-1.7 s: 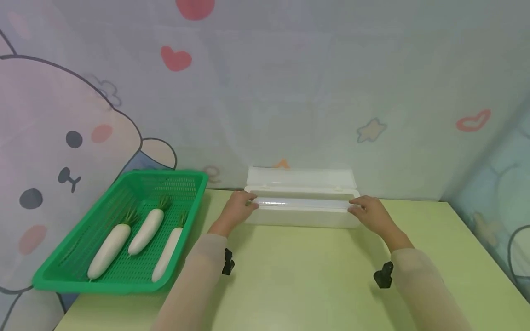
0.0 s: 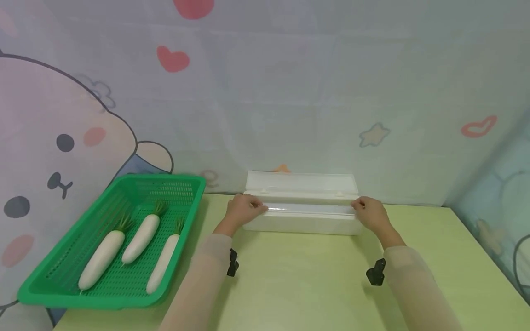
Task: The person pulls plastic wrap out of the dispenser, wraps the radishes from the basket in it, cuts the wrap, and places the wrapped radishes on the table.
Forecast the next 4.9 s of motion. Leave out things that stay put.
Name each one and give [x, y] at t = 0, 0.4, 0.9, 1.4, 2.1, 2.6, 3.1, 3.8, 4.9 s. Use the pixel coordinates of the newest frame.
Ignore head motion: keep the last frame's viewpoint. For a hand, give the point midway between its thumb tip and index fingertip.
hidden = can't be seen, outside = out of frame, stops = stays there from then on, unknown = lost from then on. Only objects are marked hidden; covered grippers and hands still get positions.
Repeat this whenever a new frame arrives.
clear plastic wrap sheet: [309, 209] [309, 207] [313, 205] [310, 204] [312, 203] [309, 204] [310, 201] [313, 194] [316, 184]
left hand: [262, 204] [268, 201] [277, 202] [270, 202] [271, 197] [266, 200] [267, 190] [268, 182] [270, 165]
right hand: [346, 203] [346, 202] [346, 199] [345, 197] [345, 192] [344, 197] [347, 192] [351, 182] [360, 166]

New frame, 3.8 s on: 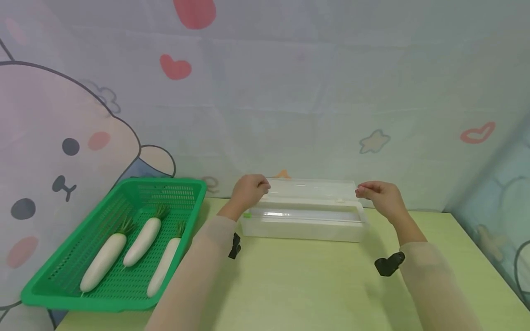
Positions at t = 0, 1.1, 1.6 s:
clear plastic wrap sheet: [312, 198] [316, 187] [318, 185]
left hand: [268, 186] [270, 169] [271, 160]
right hand: [351, 186] [359, 170] [363, 162]

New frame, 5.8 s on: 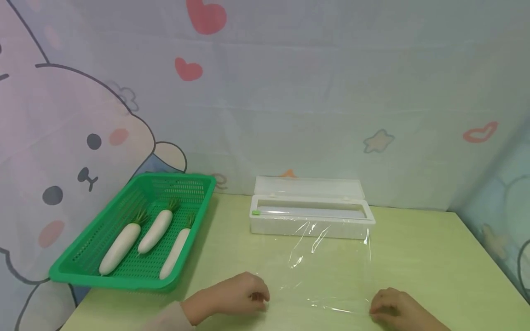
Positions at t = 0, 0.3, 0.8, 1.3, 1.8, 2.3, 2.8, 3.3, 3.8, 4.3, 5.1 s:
white radish with green top: [176, 252] [176, 252] [176, 252] [176, 252] [176, 252] [174, 254] [175, 250] [174, 213] [213, 191] [272, 224] [312, 263]
left hand: [265, 294] [246, 245] [202, 191] [189, 199] [187, 217] [192, 227] [191, 226] [184, 191] [221, 172] [283, 211] [318, 257]

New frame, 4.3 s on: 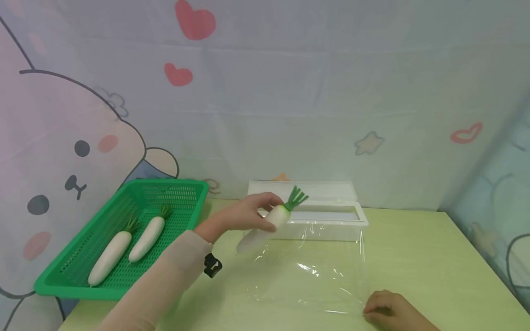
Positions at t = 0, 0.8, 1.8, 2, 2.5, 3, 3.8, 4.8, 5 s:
white radish with green top: [265, 228] [306, 266] [311, 283] [311, 284] [308, 280] [307, 268] stops
clear plastic wrap sheet: [308, 269] [308, 265] [311, 257] [311, 258] [311, 265] [310, 263] [311, 261] [311, 254] [311, 253]
left hand: [276, 214] [312, 260] [314, 272] [311, 271] [290, 258] [261, 288] [257, 274] [264, 247] [263, 249]
right hand: [358, 306] [356, 306] [358, 301] [359, 300] [359, 298] [359, 296] [361, 289] [357, 260] [355, 257]

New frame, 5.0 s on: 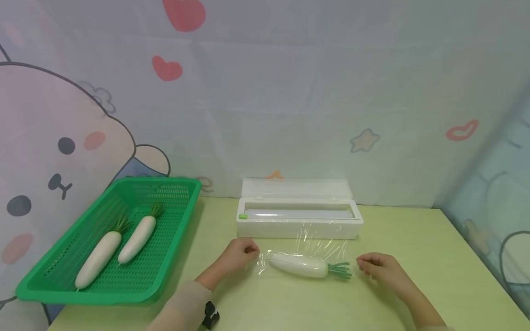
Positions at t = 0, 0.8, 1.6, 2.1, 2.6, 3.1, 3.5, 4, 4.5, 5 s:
white radish with green top: [301, 266] [301, 266] [301, 266] [303, 271] [302, 267] [302, 260] [301, 255] [299, 250] [295, 247] [287, 250]
clear plastic wrap sheet: [306, 252] [306, 252] [304, 253] [303, 253] [301, 251] [301, 246] [300, 244] [299, 240] [297, 238] [294, 240]
left hand: [257, 249] [257, 258] [261, 240] [287, 268] [284, 265] [286, 257] [285, 252] [282, 244] [279, 244] [276, 243]
right hand: [350, 255] [348, 257] [352, 256] [340, 250] [315, 264] [312, 255] [310, 251] [309, 245] [307, 242] [303, 242]

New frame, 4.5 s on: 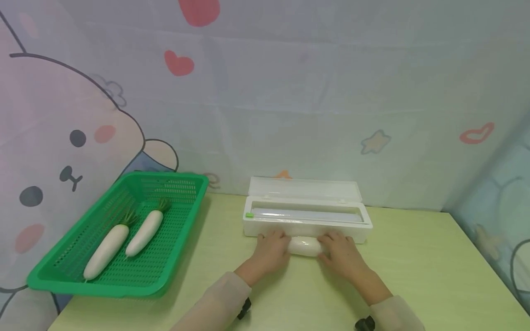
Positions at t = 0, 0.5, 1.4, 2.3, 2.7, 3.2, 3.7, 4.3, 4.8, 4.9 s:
small green slide cutter: [249, 215] [249, 215] [249, 215] [252, 215] [270, 216] [342, 221] [362, 221] hidden hidden hidden
left hand: [285, 243] [282, 242] [254, 210] [254, 211] [253, 211] [254, 211] [253, 211] [257, 214] [258, 220] [257, 221]
right hand: [313, 242] [309, 242] [261, 209] [253, 213] [268, 213] [335, 217] [357, 217] [355, 222] stops

